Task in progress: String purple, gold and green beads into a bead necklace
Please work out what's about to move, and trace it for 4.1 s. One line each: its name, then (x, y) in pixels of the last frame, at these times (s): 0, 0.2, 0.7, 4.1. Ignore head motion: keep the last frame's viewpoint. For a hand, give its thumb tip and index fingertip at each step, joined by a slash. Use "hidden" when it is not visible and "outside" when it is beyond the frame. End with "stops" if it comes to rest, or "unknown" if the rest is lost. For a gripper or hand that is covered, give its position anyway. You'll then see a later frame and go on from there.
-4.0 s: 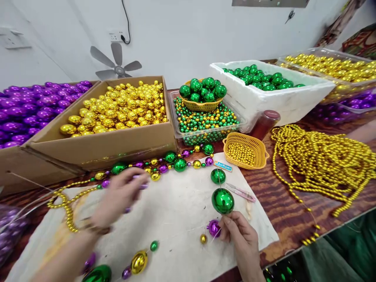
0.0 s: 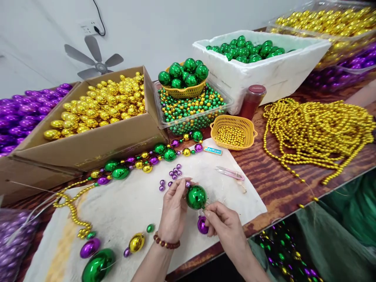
long beading needle with thread: (202, 188) (208, 183) (224, 171) (215, 189)
large green oval bead: (196, 197) (194, 196) (199, 204) (143, 200)
small purple bead: (188, 184) hidden hidden (168, 210)
left hand: (185, 182)/(190, 180) (189, 177)/(192, 176) (212, 186)/(215, 192) (315, 222)/(304, 193)
right hand: (207, 209)/(205, 218) (201, 210)/(199, 218) (226, 160)/(222, 165) (329, 171)/(337, 157)

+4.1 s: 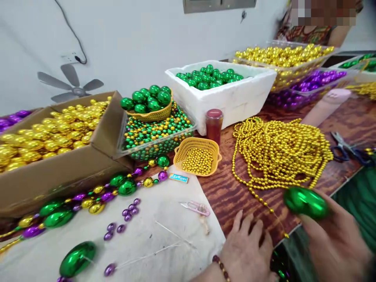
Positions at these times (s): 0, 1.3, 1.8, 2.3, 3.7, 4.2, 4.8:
long beading needle with thread: (175, 233) (175, 235) (189, 219) (216, 188) hidden hidden (136, 249)
large green oval bead: (78, 259) (78, 259) (84, 263) (95, 279) (83, 273) stops
large green oval bead: (305, 203) (190, 162) stops
left hand: (286, 280)/(273, 234) outside (74, 278)/(88, 243) outside/(100, 247) (91, 139)/(91, 136) (46, 128)/(58, 124) (90, 221)/(107, 206)
right hand: (289, 208)/(296, 189) (194, 242)/(192, 245) (212, 241)/(215, 246) (216, 229)/(220, 218) unknown

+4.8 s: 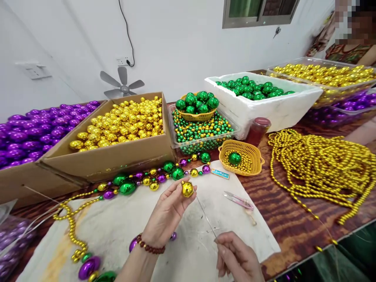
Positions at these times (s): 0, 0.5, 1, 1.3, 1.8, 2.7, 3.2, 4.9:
long beading needle with thread: (206, 217) (211, 218) (204, 226) (204, 225) (203, 224) (208, 238) hidden (219, 201)
gold oval bead: (187, 190) (183, 195) (181, 192) (184, 192) (183, 191) (195, 213) (194, 212) (227, 224)
left hand: (183, 186)/(189, 178) (181, 191)/(186, 188) (179, 187)/(183, 183) (181, 186)/(186, 180) (180, 187)/(186, 181) (202, 219)/(197, 200) (199, 214)/(197, 201) (197, 124)/(199, 125)
right hand: (222, 242)/(215, 248) (228, 246)/(223, 248) (225, 253)/(219, 259) (224, 253)/(217, 257) (222, 255)/(216, 261) (216, 255)/(210, 264) unknown

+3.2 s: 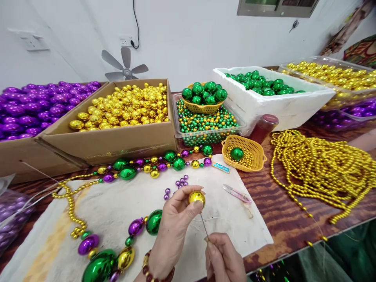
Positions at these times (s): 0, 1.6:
gold oval bead: (197, 199) (225, 214)
left hand: (202, 201)/(200, 189) (204, 113)/(205, 115)

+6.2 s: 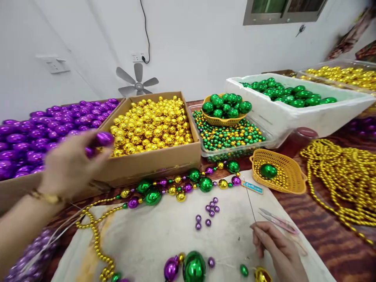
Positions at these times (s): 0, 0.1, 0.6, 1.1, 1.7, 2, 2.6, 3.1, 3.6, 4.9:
long beading needle with thread: (251, 205) (250, 205) (264, 216) (262, 221) (255, 227) (258, 231) (262, 236) (278, 231) (301, 203) (266, 251)
gold oval bead: (262, 275) (262, 275) (262, 275) (262, 275) (262, 275) (262, 275) (262, 275) (262, 275) (276, 263) (261, 254)
small green bead: (244, 270) (244, 270) (244, 270) (244, 270) (244, 270) (244, 270) (244, 270) (244, 270) (284, 260) (270, 252)
purple oval bead: (105, 139) (165, 189) (185, 212) (193, 212) (232, 210) (239, 210) (248, 211) (247, 211) (244, 220) (257, 212)
left hand: (115, 153)/(115, 146) (163, 195)/(164, 179) (186, 219)/(187, 204) (196, 212)/(191, 205) (231, 209)/(231, 201) (238, 207)/(237, 199) (252, 216)/(244, 198) (247, 211)/(243, 199) (244, 218)/(242, 208) (258, 214)/(251, 199)
right hand: (257, 229)/(253, 233) (258, 228)/(253, 233) (278, 251)/(271, 253) (282, 259)/(272, 255) (284, 263)/(270, 261) (284, 265)/(268, 262) (293, 278)/(274, 280) (305, 279)/(292, 272) (322, 250)/(313, 245) outside

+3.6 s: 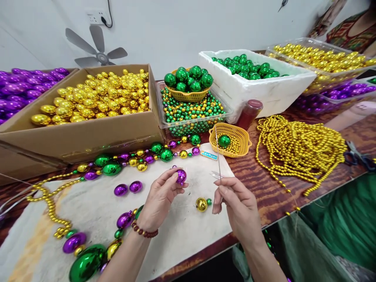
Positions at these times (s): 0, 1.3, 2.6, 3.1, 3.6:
long beading needle with thread: (218, 157) (201, 199) (216, 173) (215, 174) (214, 174)
purple oval bead: (180, 176) (185, 168) (220, 188) stops
left hand: (178, 174)/(181, 169) (184, 168)/(185, 159) (196, 154)/(199, 147) (183, 106)/(182, 105) (199, 135)/(201, 136)
right hand: (223, 186)/(218, 184) (218, 228)/(209, 226) (224, 201)/(218, 203) unknown

